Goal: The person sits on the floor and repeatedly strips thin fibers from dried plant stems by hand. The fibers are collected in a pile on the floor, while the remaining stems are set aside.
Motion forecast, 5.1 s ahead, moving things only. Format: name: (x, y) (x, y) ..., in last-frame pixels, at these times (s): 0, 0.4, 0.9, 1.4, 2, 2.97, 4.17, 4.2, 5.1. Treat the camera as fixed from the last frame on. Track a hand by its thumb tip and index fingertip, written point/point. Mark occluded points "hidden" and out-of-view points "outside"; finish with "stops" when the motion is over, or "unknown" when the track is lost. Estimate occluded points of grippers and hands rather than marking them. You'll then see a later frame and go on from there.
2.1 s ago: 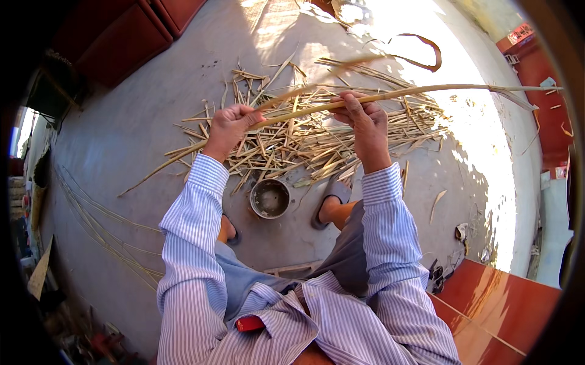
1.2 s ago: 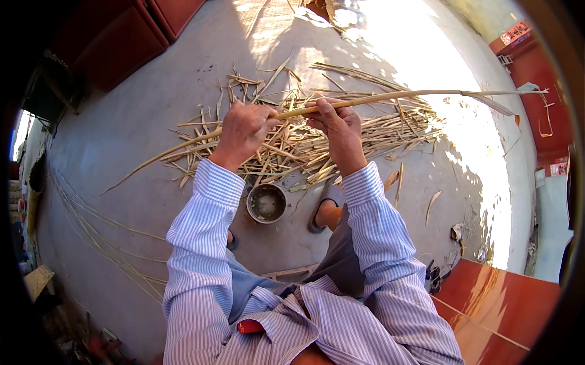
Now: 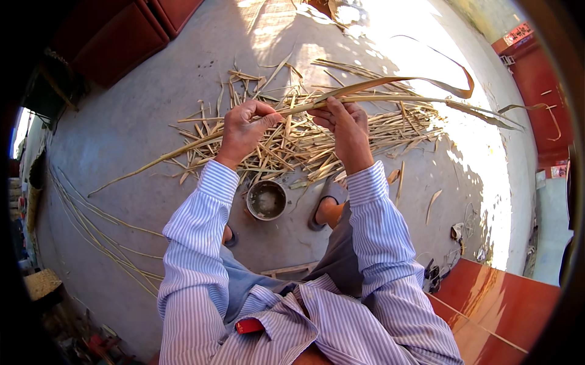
long dried reed stem: (300, 109) (293, 112) (294, 117) (298, 100) (265, 119) (289, 122) (271, 107) (270, 107) (242, 112)
dry leaf sheath: (384, 80) (364, 82) (226, 49) (268, 78) hidden hidden hidden hidden hidden
left hand: (278, 116)/(273, 114) (270, 121)/(261, 104) (201, 102)/(202, 105) (239, 120)/(233, 117) (265, 129)/(259, 122) (220, 96)/(219, 98) (248, 116)/(242, 113) (251, 116)/(243, 113) (242, 114)/(236, 105)
right hand: (333, 95)/(323, 100) (338, 96)/(328, 99) (354, 96)/(344, 99) (342, 89)/(336, 89) (349, 95)/(340, 95) (356, 101)/(347, 103) (345, 97)/(337, 93) (345, 97)/(336, 94) (353, 96)/(350, 97)

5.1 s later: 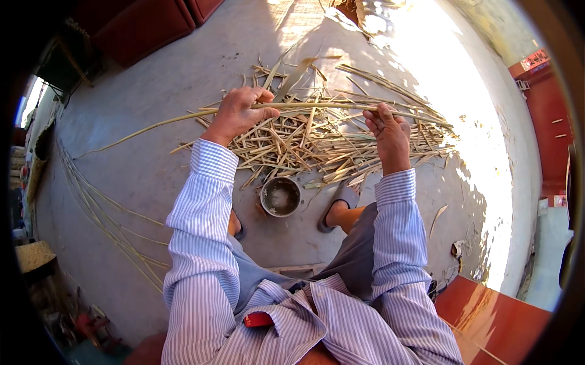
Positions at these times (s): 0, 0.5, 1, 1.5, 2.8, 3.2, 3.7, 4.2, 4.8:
long dried reed stem: (274, 106) (271, 109) (292, 100) (258, 120) (251, 130) (242, 122) (222, 125) (205, 161) (194, 146)
left hand: (276, 108)/(269, 98) (232, 83)/(223, 79) (229, 109)/(220, 106) (292, 121)/(283, 118) (240, 89)/(227, 82) (314, 117)/(305, 115) (290, 116)/(281, 114) (285, 171)/(278, 165) (266, 139)/(258, 137)
right hand: (383, 105)/(379, 106) (388, 106)/(382, 106) (405, 103)/(398, 105) (370, 102)/(361, 105) (379, 107)/(368, 106) (365, 104)/(355, 102) (332, 106)/(329, 104) (274, 196)/(277, 189) (290, 138)/(289, 119)

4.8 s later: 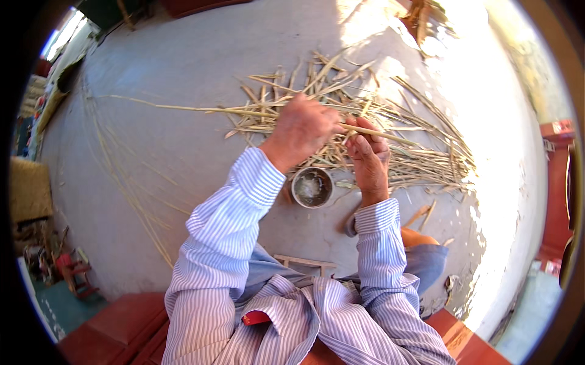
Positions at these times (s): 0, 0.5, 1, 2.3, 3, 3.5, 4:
long dried reed stem: (256, 113) (259, 120) (322, 115) (468, 151) (180, 177) (135, 210) (125, 174)
left hand: (341, 130)/(332, 126) (344, 120)/(333, 114) (375, 112)/(360, 105) (417, 114)/(393, 111) (275, 165)/(256, 158) (170, 243)/(165, 236) (213, 152)/(208, 145)
right hand: (360, 136)/(360, 117) (396, 122)/(389, 118) (424, 114)/(414, 113) (473, 143)/(468, 130) (450, 132)/(443, 126) (446, 132)/(441, 131) (437, 184)/(432, 184)

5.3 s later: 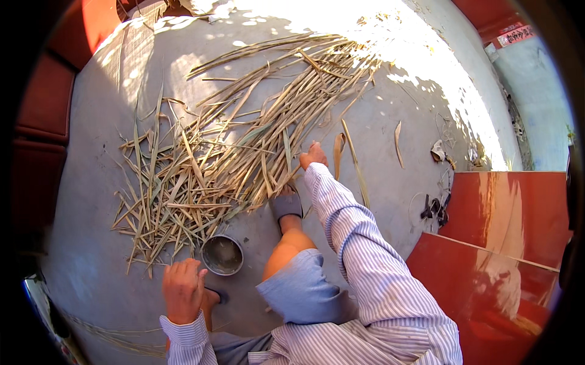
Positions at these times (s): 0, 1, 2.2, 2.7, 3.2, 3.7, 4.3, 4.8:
long dried reed stem: (315, 123) (280, 185) (213, 199) (233, 162) (220, 193) (196, 181) (162, 201) (151, 220)
left hand: (204, 274)/(198, 266) (209, 239)/(219, 237) (147, 273)/(131, 284) (129, 244)/(122, 258) (160, 281)/(145, 293) (101, 301)/(95, 307) (132, 268)/(130, 268) (134, 262)/(125, 261)
right hand: (306, 154)/(312, 148) (263, 166)/(257, 171) (192, 177)/(185, 188) (206, 171)/(191, 160) (220, 141)/(217, 148) (265, 108)/(250, 114) (198, 155)/(190, 151) (174, 203)/(174, 201)

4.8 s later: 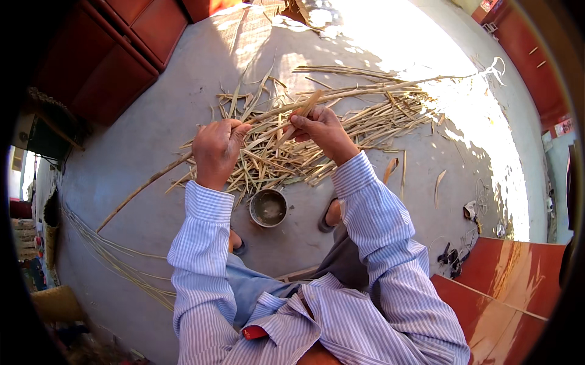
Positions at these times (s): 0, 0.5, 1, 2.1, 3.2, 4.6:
long dried reed stem: (283, 109) (266, 115) (267, 111) (255, 112) (241, 129) (258, 121)
left hand: (250, 128)/(238, 128) (201, 151)/(195, 151) (203, 148)/(194, 148) (204, 142)/(196, 142) (215, 156)/(205, 156) (225, 151)/(218, 150)
right hand: (295, 115)/(290, 118) (335, 83)/(328, 82) (311, 88)/(304, 90) (321, 86)/(317, 94) (290, 93)/(286, 92) (318, 82)/(316, 87)

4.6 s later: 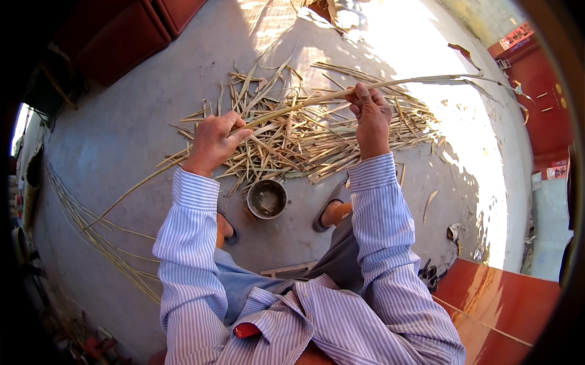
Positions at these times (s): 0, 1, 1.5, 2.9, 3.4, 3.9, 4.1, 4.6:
long dried reed stem: (292, 108) (307, 107) (303, 85) (294, 107) (293, 104) (295, 105) (289, 100) (290, 101)
broad dry leaf sheath: hidden hidden hidden (449, 67) (402, 91) (356, 80) (362, 108) (364, 113)
left hand: (249, 132)/(240, 129) (243, 128)/(238, 125) (242, 105)/(236, 103) (215, 98)/(200, 91) (228, 120)/(223, 118) (288, 110)/(284, 106) (284, 107)/(280, 103) (286, 106)/(281, 103)
right hand: (360, 85)/(356, 88) (366, 94)/(357, 92) (403, 110)/(398, 109) (349, 93)/(344, 94) (367, 92)/(362, 91) (319, 103)/(313, 104) (325, 98)/(318, 97) (327, 99)/(323, 96)

